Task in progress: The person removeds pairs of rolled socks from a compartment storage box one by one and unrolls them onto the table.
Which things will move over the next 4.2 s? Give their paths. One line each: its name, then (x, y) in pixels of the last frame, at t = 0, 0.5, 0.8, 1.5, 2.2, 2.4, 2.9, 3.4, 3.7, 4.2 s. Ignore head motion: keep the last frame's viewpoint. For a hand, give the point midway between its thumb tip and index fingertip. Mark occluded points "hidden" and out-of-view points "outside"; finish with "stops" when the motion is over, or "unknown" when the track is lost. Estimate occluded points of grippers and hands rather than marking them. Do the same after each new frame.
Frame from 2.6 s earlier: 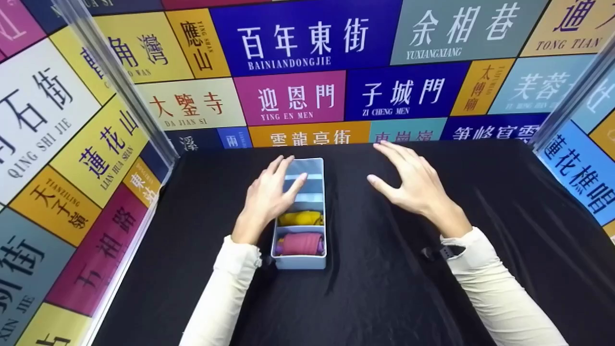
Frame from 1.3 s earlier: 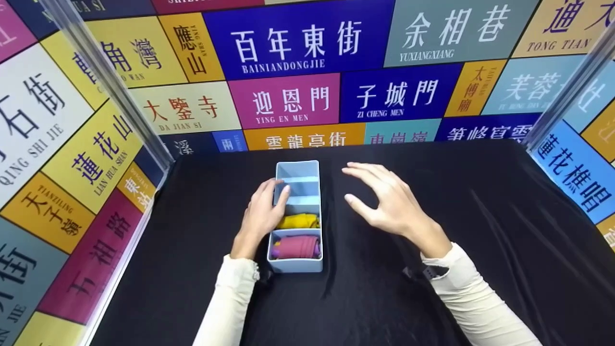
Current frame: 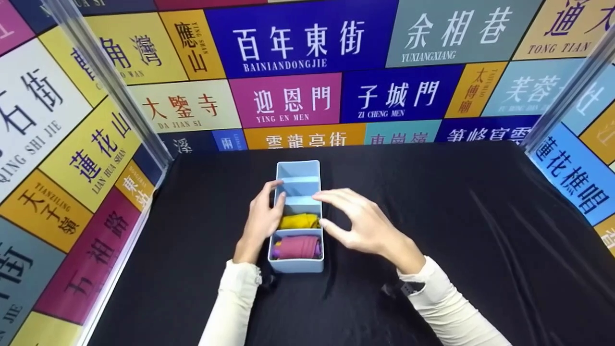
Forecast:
right hand: (324, 205) (315, 220) (310, 229) (308, 238) (306, 241) (305, 244) (306, 247) (306, 248) (308, 246) (307, 241)

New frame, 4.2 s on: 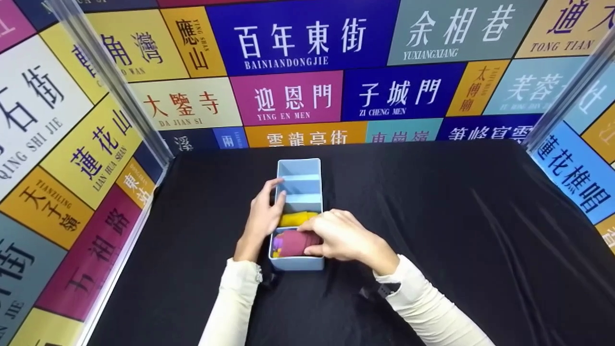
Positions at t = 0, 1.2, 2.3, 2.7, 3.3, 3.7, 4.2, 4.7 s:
pink sock with purple cuff and yellow stripes: (295, 243) (308, 232) (350, 228) (358, 233) (359, 230) (361, 230) (367, 225) (361, 224)
left hand: (290, 181) (291, 182) (290, 182) (291, 182) (296, 181) (342, 202) (370, 238) (372, 244)
right hand: (308, 238) (318, 227) (359, 222) (369, 226) (370, 220) (370, 220) (371, 219) (372, 212)

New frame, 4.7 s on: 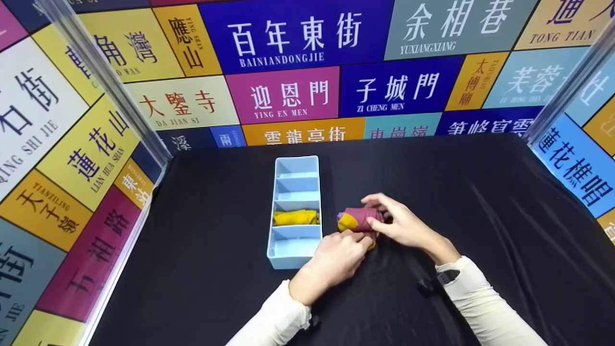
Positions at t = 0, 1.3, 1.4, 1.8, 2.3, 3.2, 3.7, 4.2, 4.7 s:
left hand: (370, 242) (373, 252) (374, 252) (379, 256) stops
right hand: (371, 209) (368, 209) (368, 208) (368, 209) (368, 204) (370, 191) (374, 182) (373, 181) (377, 176)

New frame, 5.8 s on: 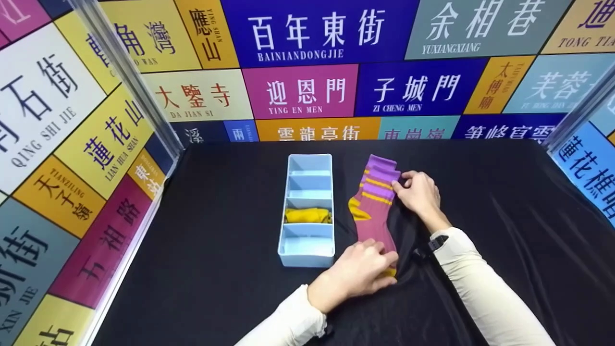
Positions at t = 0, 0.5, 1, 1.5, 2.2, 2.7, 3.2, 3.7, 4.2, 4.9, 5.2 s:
pink sock with purple cuff and yellow stripes: (372, 210) (372, 210) (382, 205) (388, 207) (400, 208) (398, 211) (403, 217) (408, 220) (411, 222) (411, 215) (411, 215)
pink sock with purple cuff and yellow stripes: hidden hidden (369, 198) (369, 198) (369, 198) (369, 198) (369, 210) (376, 212) (376, 212) (376, 200) (376, 200)
left hand: (397, 267) (399, 265) (404, 256) (401, 254) (399, 254) (394, 252) (394, 248) (391, 257) (393, 257) (379, 227) (355, 209)
right hand: (402, 175) (402, 178) (418, 173) (416, 177) (424, 183) (403, 201) (409, 217) (415, 225) (418, 223) (395, 210) (378, 211)

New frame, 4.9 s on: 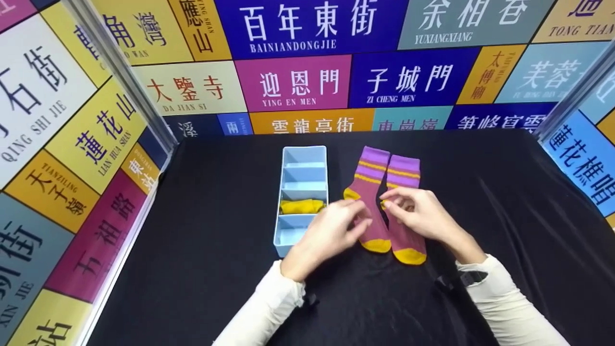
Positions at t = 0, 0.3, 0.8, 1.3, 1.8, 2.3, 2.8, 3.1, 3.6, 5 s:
rolled yellow socks: (302, 207) (302, 207) (302, 207) (302, 207) (302, 207) (302, 207) (293, 204) (294, 203) (293, 204) (288, 206)
left hand: (373, 216) (349, 199) (316, 183) (302, 177) (295, 179) stops
right hand: (388, 200) (372, 201) (349, 203) (333, 201) (317, 200) (312, 201) (307, 201) (307, 204) stops

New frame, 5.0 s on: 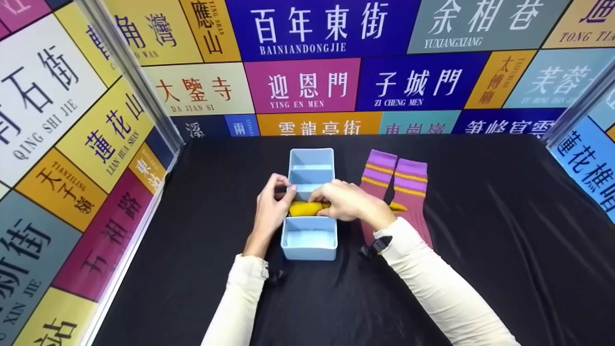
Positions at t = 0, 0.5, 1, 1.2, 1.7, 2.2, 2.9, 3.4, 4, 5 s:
rolled yellow socks: (307, 209) (308, 207) (309, 205) (311, 205) (312, 204) (321, 195) (352, 195) (396, 198) (442, 204) (450, 211)
left hand: (299, 182) (298, 183) (298, 182) (300, 182) (299, 182) (298, 183) (299, 183) (299, 183) (299, 183) (346, 175)
right hand: (318, 207) (320, 203) (322, 203) (324, 203) (324, 203) (332, 197) (363, 196) (405, 199) (451, 201) (457, 208)

